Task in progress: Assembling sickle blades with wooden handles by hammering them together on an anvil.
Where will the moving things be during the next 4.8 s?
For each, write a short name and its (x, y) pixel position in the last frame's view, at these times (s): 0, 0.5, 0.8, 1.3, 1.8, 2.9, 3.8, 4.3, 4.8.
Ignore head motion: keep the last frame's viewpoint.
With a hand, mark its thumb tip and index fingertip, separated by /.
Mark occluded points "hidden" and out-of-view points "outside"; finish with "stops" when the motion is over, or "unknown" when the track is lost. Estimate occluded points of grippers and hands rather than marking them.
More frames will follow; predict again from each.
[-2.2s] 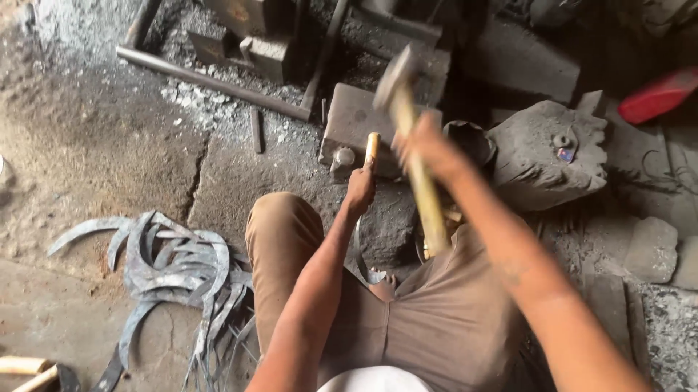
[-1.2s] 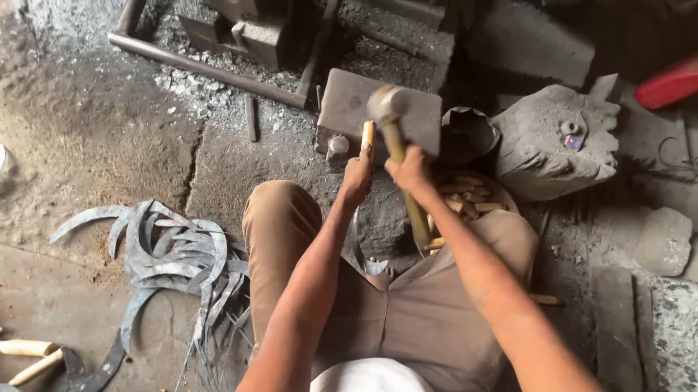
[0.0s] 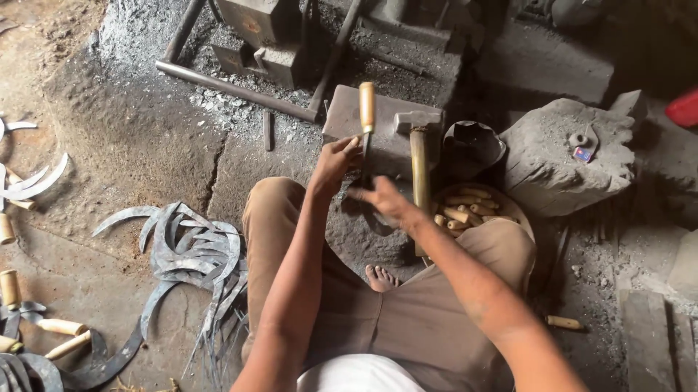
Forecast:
hammer with wooden shaft: (419, 166) (419, 166) (410, 149) (407, 104) (411, 133) (413, 147) (471, 62) (463, 55) (443, 73)
sickle with wooden handle: (364, 158) (340, 150) (328, 128) (332, 135) (325, 122) (382, 118) (399, 116) (401, 112) (412, 121)
left hand: (353, 141)/(361, 139) (337, 169)/(347, 172) (314, 144)/(319, 148) (324, 147)/(329, 155) (323, 130)/(328, 141) (364, 142)/(370, 155) (389, 140)/(394, 161) (392, 137)/(394, 158) (397, 146)/(395, 166)
right hand: (349, 192)/(349, 189) (373, 142)/(386, 157) (399, 138)/(406, 146) (394, 110)/(406, 111) (398, 126)/(407, 129) (388, 154)/(397, 159) (437, 87)/(443, 97) (428, 94)/(445, 94) (418, 102)/(433, 98)

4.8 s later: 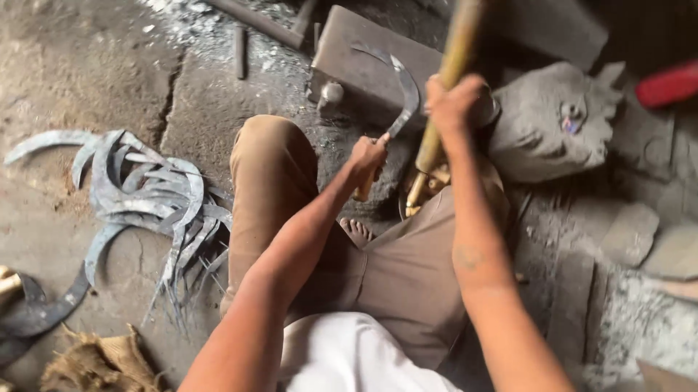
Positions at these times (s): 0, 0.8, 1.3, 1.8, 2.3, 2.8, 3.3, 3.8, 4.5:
hammer with wooden shaft: (453, 65) (440, 102) (418, 131) (499, 106) (439, 120) (430, 96) (427, 100) (436, 118) (416, 117)
sickle with wooden handle: (408, 111) (385, 96) (378, 94) (391, 110) (390, 121) (370, 111) (361, 108) (383, 101) (410, 128)
left hand: (388, 136)/(383, 158) (371, 117)/(372, 139) (367, 114)/(368, 136) (393, 143)/(387, 148) (391, 143)/(388, 159) (379, 143)/(380, 162) (371, 136)/(376, 155) (373, 126)/(374, 144) (389, 148)/(390, 161)
right hand: (423, 94)/(439, 93) (416, 117)/(431, 114) (407, 149)/(418, 145) (460, 131)/(473, 126) (421, 132)/(433, 135) (418, 113)/(431, 112) (416, 112)/(429, 105) (423, 129)/(432, 128) (411, 122)/(424, 123)

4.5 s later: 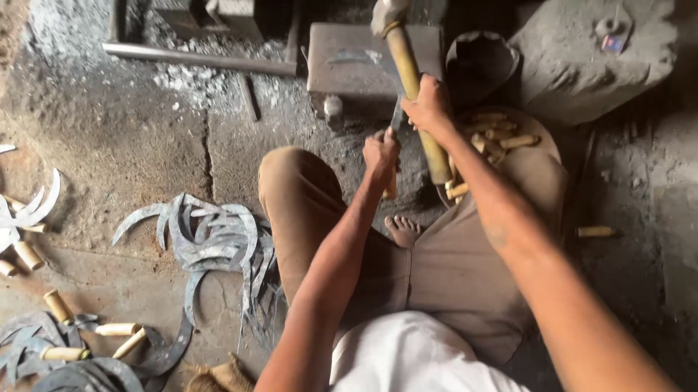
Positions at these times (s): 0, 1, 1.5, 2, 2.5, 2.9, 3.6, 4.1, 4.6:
hammer with wooden shaft: (412, 85) (406, 86) (406, 92) (410, 71) (426, 76) (423, 65) (395, 76) (432, 101) (389, 96)
sickle with wooden handle: (397, 103) (334, 54) (148, 114) (82, 211) hidden hidden outside stops
bare curved sickle blade: hidden hidden hidden hidden hidden (233, 232) (141, 275) (370, 96) (365, 86)
left hand: (392, 127)/(399, 139) (343, 104)/(345, 106) (200, 186)/(211, 191) (124, 251)/(111, 254) (167, 233)/(168, 234) (248, 250)/(242, 254) (162, 289)/(158, 282) (366, 127)/(371, 136) (376, 131)/(382, 144)
right hand: (405, 93)/(421, 88) (393, 105)/(398, 108) (390, 104)/(409, 98) (392, 84)/(408, 88) (400, 76)/(415, 74) (398, 63)/(409, 58) (388, 58)/(385, 66) (410, 109)/(419, 121) (384, 119)/(394, 114)

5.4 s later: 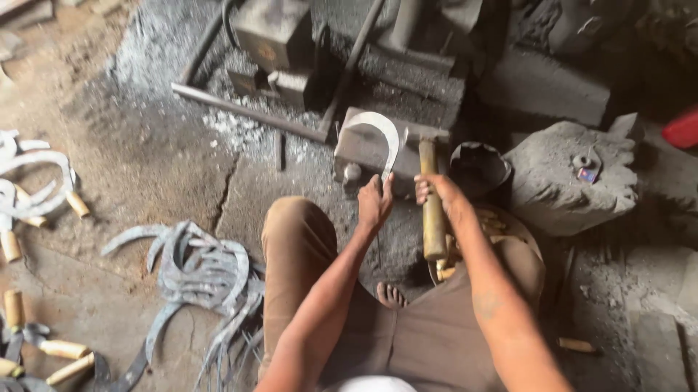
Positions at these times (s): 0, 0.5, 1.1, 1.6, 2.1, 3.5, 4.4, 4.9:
hammer with wooden shaft: (431, 183) (511, 126) (444, 137) (455, 138) (448, 146) (430, 194) (450, 124) (418, 169)
bare curved sickle blade: (390, 133) (389, 160) (386, 148) (377, 147) (369, 145) (358, 156) (356, 163) (346, 151)
left hand: (389, 174)/(382, 189) (389, 180)/(397, 199) (387, 172)/(392, 188) (379, 176)/(386, 193) (372, 177)/(380, 193) (356, 157)/(354, 161) (359, 171)/(365, 180) (348, 160)/(353, 166)
right hand: (416, 177)/(421, 180) (468, 152)/(478, 152) (419, 159)/(427, 166) (431, 153)/(440, 161) (434, 153)/(444, 155) (426, 162)/(431, 161) (422, 138)/(435, 138) (407, 173)/(417, 169)

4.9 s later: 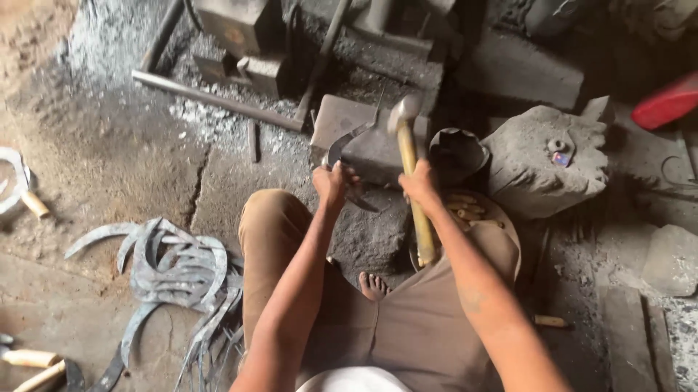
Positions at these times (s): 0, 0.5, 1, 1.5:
hammer with wooden shaft: (412, 169) (413, 179) (420, 136) (423, 145)
bare curved sickle blade: (337, 150) (349, 137) (345, 162) (345, 165)
left hand: (339, 159)/(344, 165) (337, 139)/(332, 140) (326, 177)/(322, 185) (321, 183)/(316, 193)
right hand: (401, 173)/(410, 169) (402, 157)/(409, 169) (414, 128)/(414, 148) (414, 131)/(415, 149)

